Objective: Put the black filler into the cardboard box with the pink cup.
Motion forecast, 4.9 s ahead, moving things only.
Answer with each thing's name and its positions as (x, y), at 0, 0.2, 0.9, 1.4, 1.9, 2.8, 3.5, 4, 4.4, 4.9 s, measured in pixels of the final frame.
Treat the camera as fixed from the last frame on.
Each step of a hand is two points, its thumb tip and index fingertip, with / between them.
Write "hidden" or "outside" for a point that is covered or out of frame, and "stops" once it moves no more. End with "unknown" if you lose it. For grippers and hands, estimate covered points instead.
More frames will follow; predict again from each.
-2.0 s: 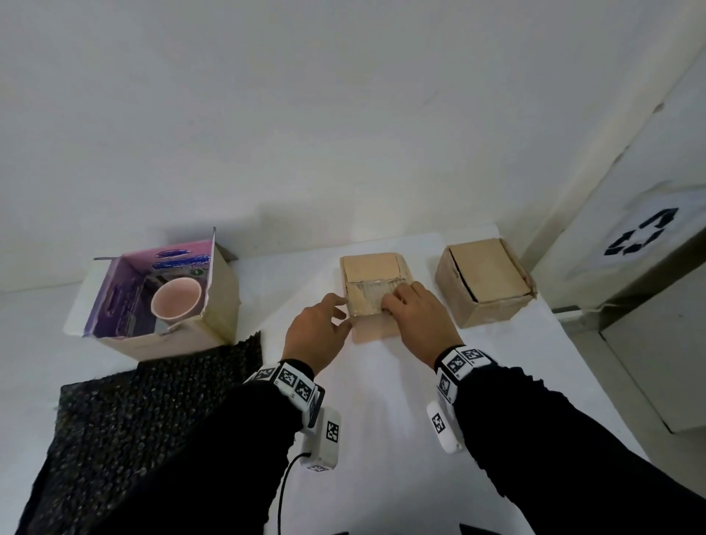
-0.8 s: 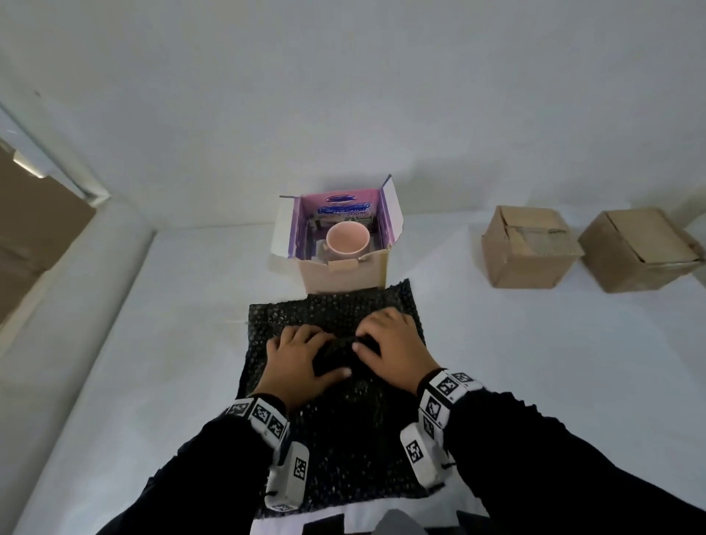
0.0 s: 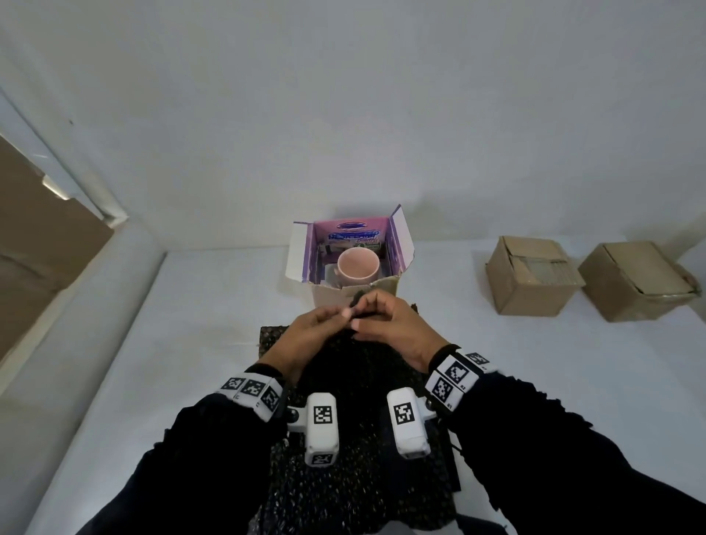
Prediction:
black bubble wrap sheet: (353, 364) (353, 359) (354, 325) (354, 260) (341, 199) (333, 241) (329, 254) stops
black bubble wrap sheet: hidden hidden (356, 390) (356, 390) (356, 390) (356, 390) (356, 390) (339, 413) (335, 367) (350, 320)
left hand: (346, 316)/(352, 314) (346, 327)/(344, 310) (331, 279)/(325, 270) (316, 269)/(316, 264) (322, 230)/(320, 219) (326, 269)/(328, 261) (344, 281)/(331, 294) (306, 390)/(323, 362) (316, 378)/(317, 346) (337, 338)/(320, 324)
right hand: (353, 328)/(360, 316) (355, 331)/(370, 300) (353, 293)/(353, 275) (378, 232)/(367, 214) (371, 191)/(360, 176) (358, 242)/(352, 238) (354, 259)/(348, 252) (346, 400)/(352, 376) (344, 349)/(338, 335) (367, 302)/(360, 297)

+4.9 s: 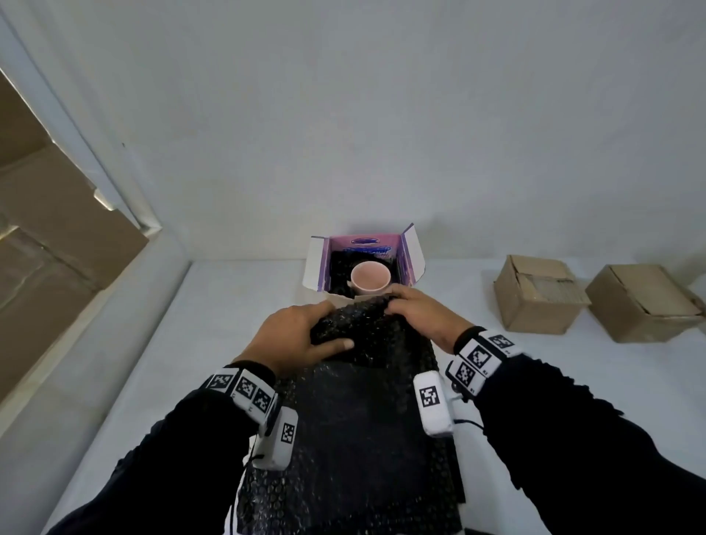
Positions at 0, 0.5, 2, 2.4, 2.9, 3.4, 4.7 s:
black bubble wrap sheet: (362, 325) (368, 274) (379, 255) (379, 256) (392, 266) (392, 266) hidden
black bubble wrap sheet: (351, 441) (351, 441) (351, 441) (351, 441) (351, 441) (359, 405) (414, 312)
left hand: (349, 340)/(333, 327) (335, 272)/(348, 257) (360, 261)/(366, 262) (368, 264)/(366, 264) (334, 300)/(340, 292) (346, 408)/(339, 368) (383, 339)/(372, 279)
right hand: (378, 308)/(371, 304) (392, 266)/(381, 258) (398, 265)/(397, 268) (396, 264)/(397, 269) (390, 342)/(390, 331) (397, 377)/(398, 354) (397, 284)/(390, 306)

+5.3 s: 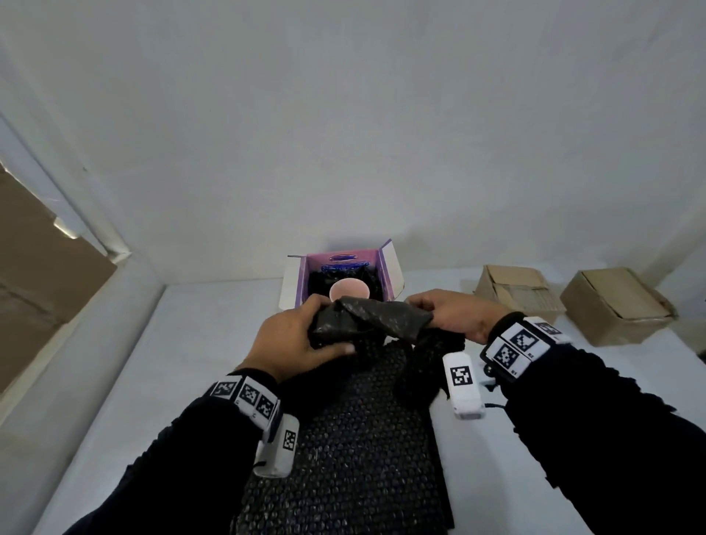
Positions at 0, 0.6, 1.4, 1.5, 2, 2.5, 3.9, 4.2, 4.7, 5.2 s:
black bubble wrap sheet: (381, 325) (342, 296) (344, 297) (344, 304) (344, 313) (358, 308) (356, 314) stops
left hand: (341, 341)/(334, 307) (310, 306)/(322, 291) (315, 308)/(336, 270) (320, 307)/(341, 285) (323, 311)/(324, 295) (343, 302)/(335, 306) (346, 318)/(347, 320) (347, 323)/(344, 325) (354, 323)/(345, 323) (342, 324)/(343, 316)
right hand: (406, 335)/(395, 327) (422, 276)/(429, 270) (373, 281)/(360, 274) (371, 292)/(360, 283) (362, 296)/(357, 297) (380, 283)/(379, 286) (371, 323)/(377, 321) (371, 322)/(370, 310) (369, 321)/(385, 308) (382, 318)/(378, 305)

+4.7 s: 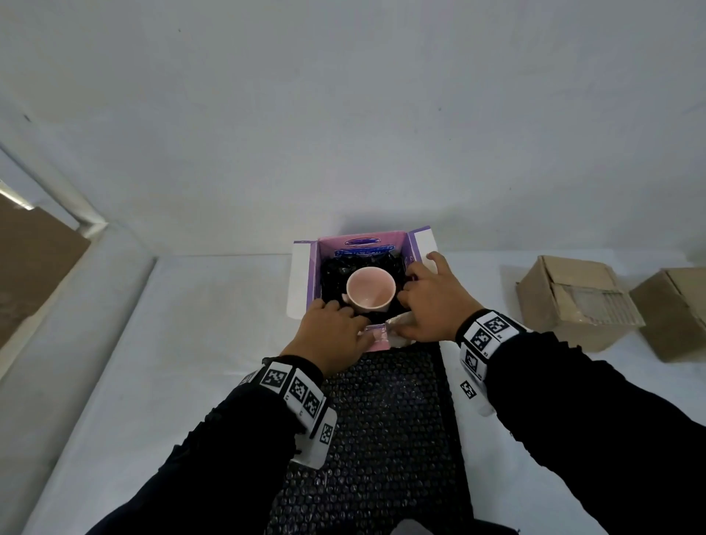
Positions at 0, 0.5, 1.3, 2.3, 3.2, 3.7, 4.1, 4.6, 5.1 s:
black bubble wrap sheet: (381, 439) (381, 439) (356, 498) (392, 513) (380, 383) (372, 318) (353, 275) (336, 283) (336, 285)
left hand: (375, 330)/(362, 323) (360, 331)/(361, 316) (327, 480)/(327, 425) (359, 374)/(361, 357) (348, 386)/(354, 368) (342, 305)/(346, 285) (316, 265)/(337, 253) (327, 280)/(324, 267) (315, 272)/(317, 272)
right hand: (394, 328)/(413, 308) (411, 327)/(405, 309) (415, 406)/(413, 407) (375, 431)/(377, 374) (421, 355)/(410, 336) (396, 287)/(399, 289) (382, 297)/(385, 279) (342, 320)/(341, 319) (346, 313)/(351, 306)

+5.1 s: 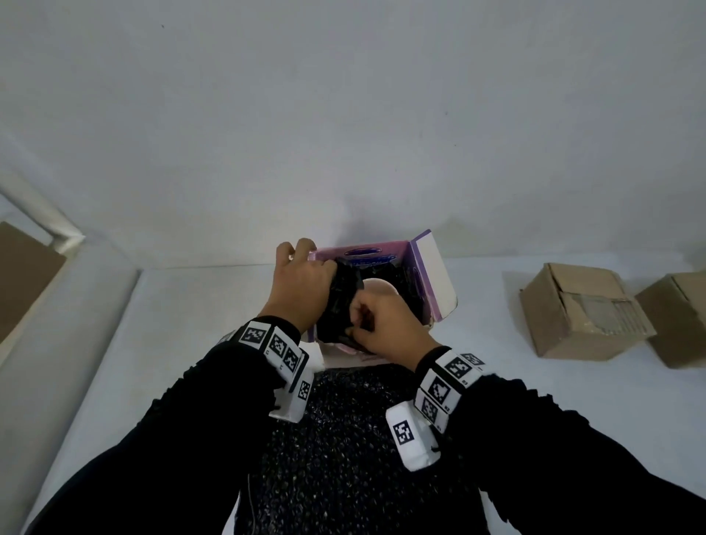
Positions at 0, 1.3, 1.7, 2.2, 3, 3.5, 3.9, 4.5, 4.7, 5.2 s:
black bubble wrap sheet: (353, 458) (353, 458) (353, 458) (353, 458) (353, 458) (369, 480) (369, 495) (387, 368) (370, 291) (386, 203)
left hand: (315, 286)/(317, 286) (355, 372)/(323, 356) (348, 370)/(325, 356) (339, 361)/(326, 355) (339, 365)/(332, 336) (344, 459)/(340, 423) (354, 460)/(344, 374) (325, 359)/(311, 335) (301, 236)/(276, 214) (295, 234)/(314, 201)
right hand: (351, 331)/(356, 324) (351, 304)/(330, 289) (346, 302)/(324, 280) (365, 316)/(337, 293) (386, 366)/(381, 341) (429, 458)/(427, 382) (415, 457)/(414, 437) (465, 310)/(468, 282) (481, 191)/(488, 177) (487, 221)/(471, 187)

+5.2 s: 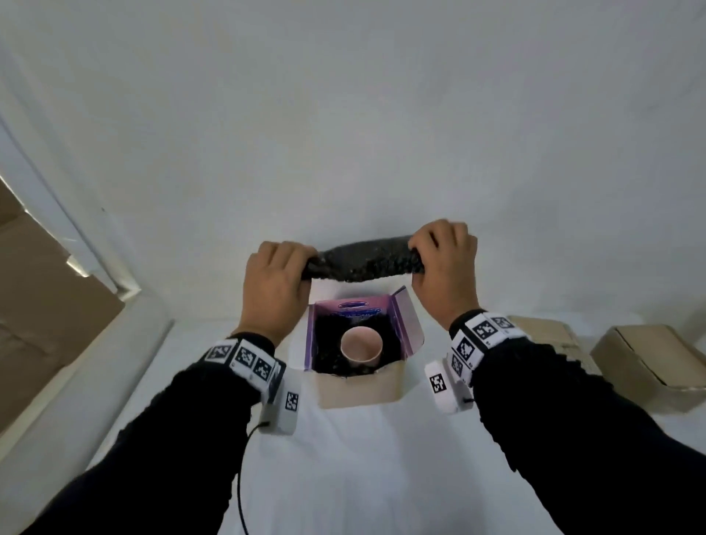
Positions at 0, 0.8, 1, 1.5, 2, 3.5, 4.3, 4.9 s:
black bubble wrap sheet: (364, 260) (354, 321) (356, 328) (355, 344) (352, 341) (357, 366) stops
left hand: (298, 278)/(312, 256) (329, 407)/(327, 386) (326, 389)/(326, 388) (320, 413)/(329, 412) (331, 380)/(336, 357) (343, 359)/(339, 339) (349, 366)/(330, 359) (326, 380)/(311, 390)
right hand: (429, 271)/(415, 248) (371, 392)/(377, 364) (387, 375)/(382, 376) (384, 410)/(380, 406) (368, 396)/(366, 388) (372, 360)/(374, 348) (368, 370)/(372, 357) (394, 355)/(394, 358)

